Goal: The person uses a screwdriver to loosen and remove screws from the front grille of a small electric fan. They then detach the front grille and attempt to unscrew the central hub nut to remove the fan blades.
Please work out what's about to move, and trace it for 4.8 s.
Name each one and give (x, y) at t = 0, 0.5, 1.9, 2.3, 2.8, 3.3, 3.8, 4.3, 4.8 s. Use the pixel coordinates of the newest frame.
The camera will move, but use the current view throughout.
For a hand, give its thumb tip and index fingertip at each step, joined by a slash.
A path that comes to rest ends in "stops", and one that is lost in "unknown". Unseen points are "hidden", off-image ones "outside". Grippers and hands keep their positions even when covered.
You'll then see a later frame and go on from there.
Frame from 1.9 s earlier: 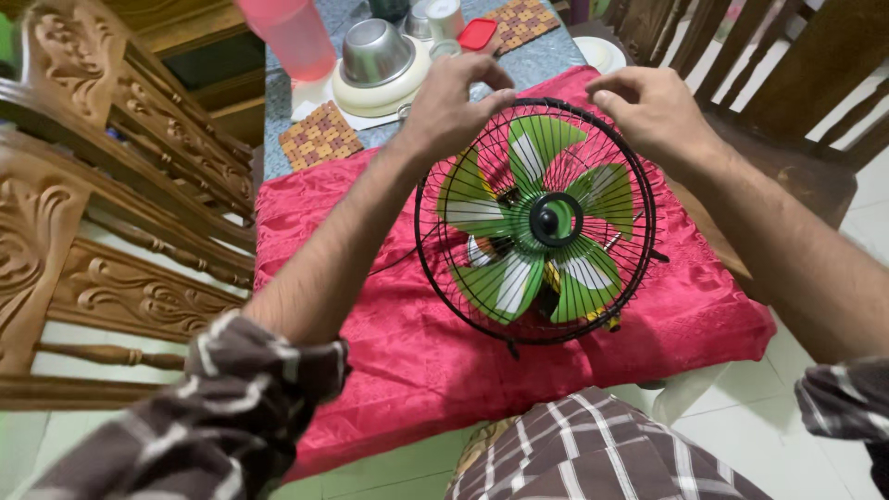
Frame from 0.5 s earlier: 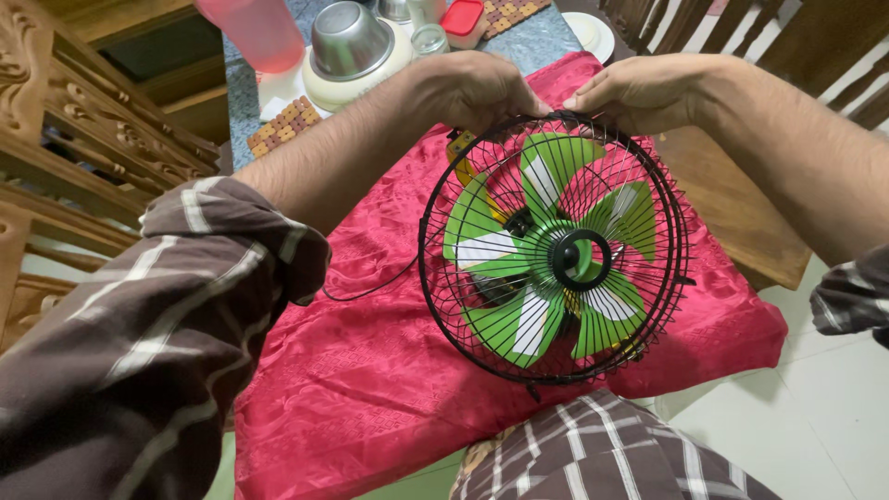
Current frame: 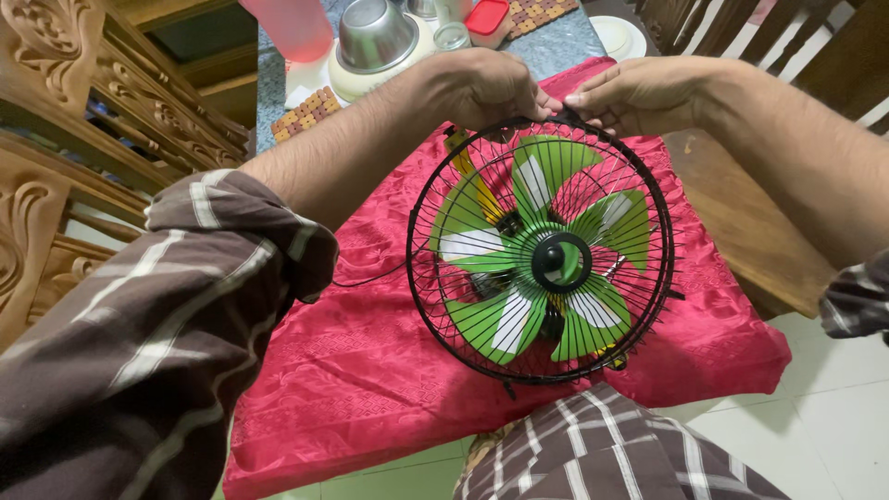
black wire front grille: (556, 258) (562, 258) (566, 243) (563, 243) (566, 243) (563, 245) (561, 243) (568, 249) (570, 240)
electric fan with green blades: (539, 256) (544, 255) (547, 242) (544, 242) (546, 242) (543, 242) (541, 240) (547, 245) (550, 238)
left hand: (545, 113)/(558, 110) (547, 119)/(574, 108) (401, 211)/(411, 207) (406, 214)/(407, 212) (403, 215)/(411, 214) (403, 217)/(408, 214) (401, 218)/(405, 216) (406, 224)/(406, 218) (399, 231)/(405, 225)
right hand: (572, 100)/(565, 113) (585, 97)/(580, 100) (513, 96)/(513, 88) (412, 201)/(403, 188) (410, 211)/(420, 197) (411, 209)/(412, 198) (406, 210)/(406, 200) (408, 215)/(410, 202) (464, 87)/(468, 80)

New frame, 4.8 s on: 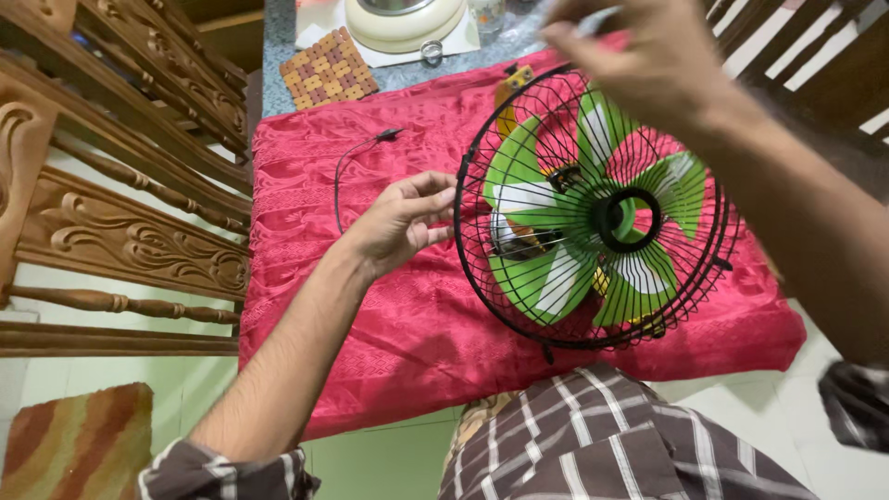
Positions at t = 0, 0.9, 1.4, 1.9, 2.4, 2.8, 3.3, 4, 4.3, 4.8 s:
black wire front grille: (618, 217) (616, 219) (607, 212) (601, 212) (640, 204) (640, 204) (622, 211) (632, 207) stops
electric fan with green blades: (592, 214) (586, 217) (580, 213) (575, 212) (615, 197) (615, 197) (589, 207) (600, 203) stops
screwdriver with dark handle: hidden hidden (665, 238) (829, 173) (506, 262) (363, 249) (373, 315) (411, 315) (428, 308) (430, 306)
left hand: (448, 190)/(454, 185) (464, 201)/(461, 196) (474, 208)/(464, 193) (453, 198)/(458, 185) (417, 171)/(446, 165) (333, 237)/(394, 243) (375, 292)/(377, 333) (441, 286)/(428, 311) (448, 242)/(451, 279) (456, 235)/(457, 238)
right hand: (550, 36)/(553, 29) (638, 236)/(637, 245) (671, 216)/(673, 224) (806, 108)/(797, 129) (502, 176)/(501, 213) (345, 202)/(369, 216) (399, 155)/(453, 165) (418, 178)/(457, 167) stops

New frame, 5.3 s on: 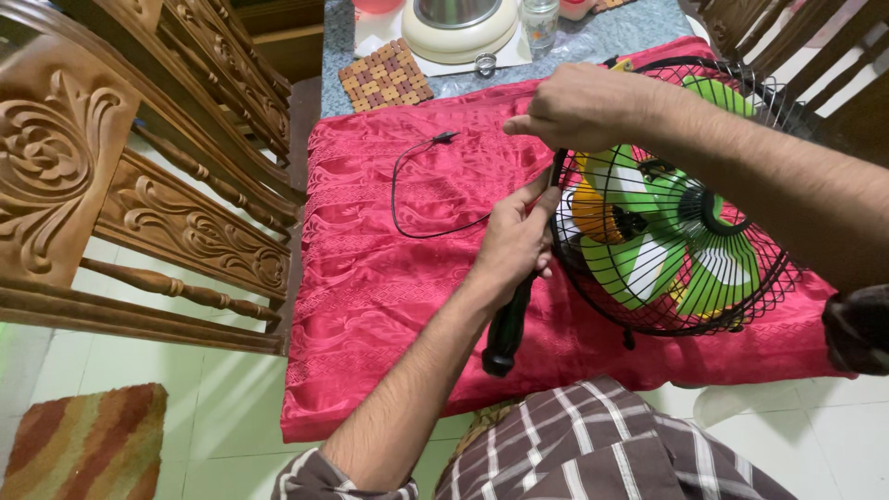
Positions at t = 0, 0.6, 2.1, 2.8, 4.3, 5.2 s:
black wire front grille: (710, 206) (712, 204) (717, 207) (721, 203) (683, 214) (672, 211)
electric fan with green blades: (670, 204) (673, 204) (674, 205) (687, 201) (670, 207) (669, 208)
screwdriver with dark handle: (522, 282) (521, 280) (507, 283) (470, 283) hidden hidden
left hand: (558, 191)/(565, 169) (562, 186)/(554, 209) (556, 197)/(547, 225) (496, 212)/(489, 241) (600, 170)/(553, 159) (645, 182)/(547, 140)
right hand: (511, 132)/(563, 129) (517, 129)/(571, 130) (514, 133)/(560, 136) (697, 54)/(674, 86) (798, 88)/(787, 90) (747, 131)/(770, 95)

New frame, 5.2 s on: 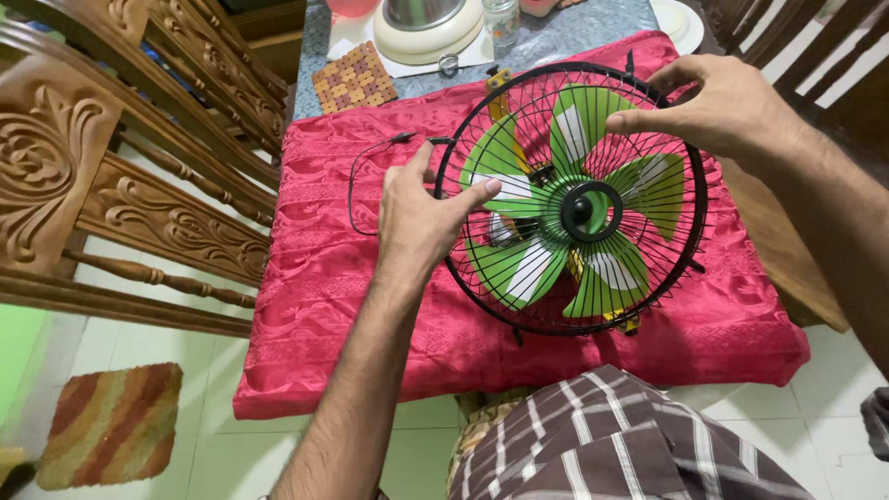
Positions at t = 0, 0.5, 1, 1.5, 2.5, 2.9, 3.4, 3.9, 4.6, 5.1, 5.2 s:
black wire front grille: (586, 208) (591, 205) (600, 208) (588, 221) (456, 183) (420, 182) (350, 224) (335, 246) (354, 247) (358, 237) (362, 237)
left hand: (498, 187)/(422, 146) (500, 185)/(421, 139) (499, 181)/(443, 133) (451, 180)/(428, 139) (326, 195)/(346, 192) (299, 201)/(328, 200) (275, 228)/(292, 246) (245, 260)/(254, 257) (270, 257)/(273, 250) (289, 250)/(284, 241) (291, 248)/(282, 239)
right hand: (618, 131)/(659, 89) (620, 124)/(665, 74) (655, 81)/(670, 67) (694, 36)/(684, 58) (599, 179)/(587, 178) (535, 174)/(529, 167) (408, 208)/(409, 199) (386, 277)/(407, 238) (420, 262)/(438, 251) (400, 276)/(421, 235) (399, 281)/(424, 237)

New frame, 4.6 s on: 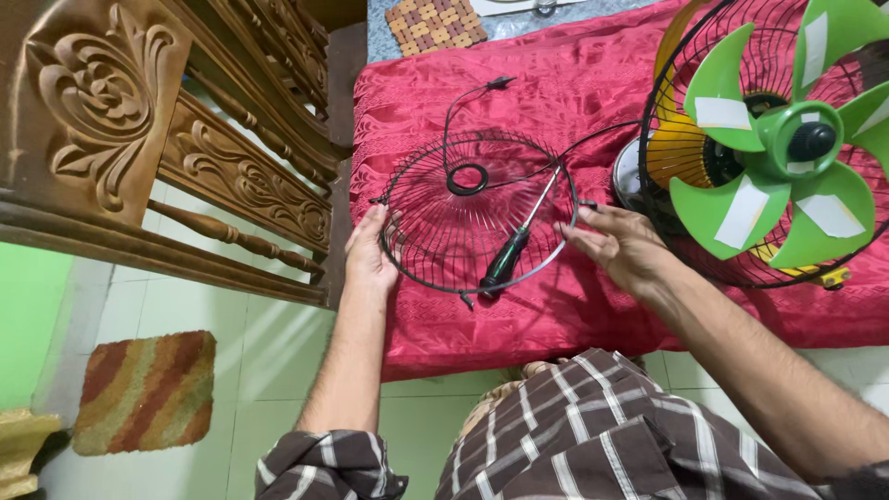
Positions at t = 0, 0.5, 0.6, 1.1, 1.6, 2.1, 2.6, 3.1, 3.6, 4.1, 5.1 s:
black wire front grille: (472, 203) (476, 192) (478, 192) (481, 200) (480, 190) (441, 192) (442, 206) (449, 218) (465, 218) stops
electric fan with green blades: (785, 142) (785, 142) (785, 142) (785, 142) (785, 142) (785, 142) (785, 142) (785, 142) (785, 142) (785, 142) (766, 163)
screwdriver with dark handle: (521, 235) (521, 235) (521, 235) (521, 235) (521, 235) (535, 234) (607, 253) (615, 206) (634, 200) stops
black hub nut: (811, 140) (811, 140) (811, 140) (811, 140) (811, 140) (811, 140) (811, 140) (811, 140) (811, 140) (811, 140) (807, 165)
left hand: (381, 211)/(380, 204) (398, 204)/(383, 196) (398, 202)/(380, 193) (407, 216)/(394, 221) (433, 251)/(443, 260) (359, 243)/(371, 235) (367, 256)/(380, 250) (386, 270)/(379, 268) (474, 226)/(459, 212) (647, 123)/(647, 125) (676, 83)/(666, 108)
right hand: (587, 216)/(586, 207) (568, 231)/(575, 187) (561, 237)/(576, 190) (581, 264)/(578, 253) (544, 302)/(535, 263) (501, 301)/(507, 277) (630, 311)/(640, 295) (615, 262)/(618, 257) (652, 295)/(671, 274) (826, 308)/(820, 308) (888, 173)/(887, 143)

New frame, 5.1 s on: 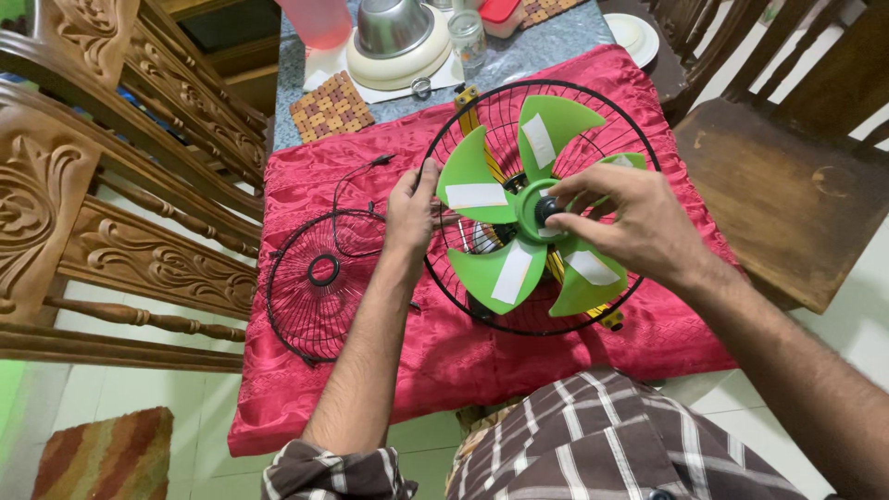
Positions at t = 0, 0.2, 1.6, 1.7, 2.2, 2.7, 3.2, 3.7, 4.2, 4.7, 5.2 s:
left hand: (427, 160)/(443, 176) (425, 147)/(437, 158) (544, 245)/(538, 174) (543, 246)/(535, 175) (544, 244)/(537, 175) (537, 245)/(534, 176) (541, 244)/(534, 175) stops
right hand: (557, 221)/(556, 196) (539, 234)/(538, 207) (544, 230)/(554, 198) (539, 230)/(561, 201) (550, 236)/(539, 195) (534, 232)/(564, 203) (544, 229)/(541, 198) (543, 223)/(571, 198) (542, 212)/(557, 198) (546, 235)/(547, 201) (529, 233)/(582, 235)

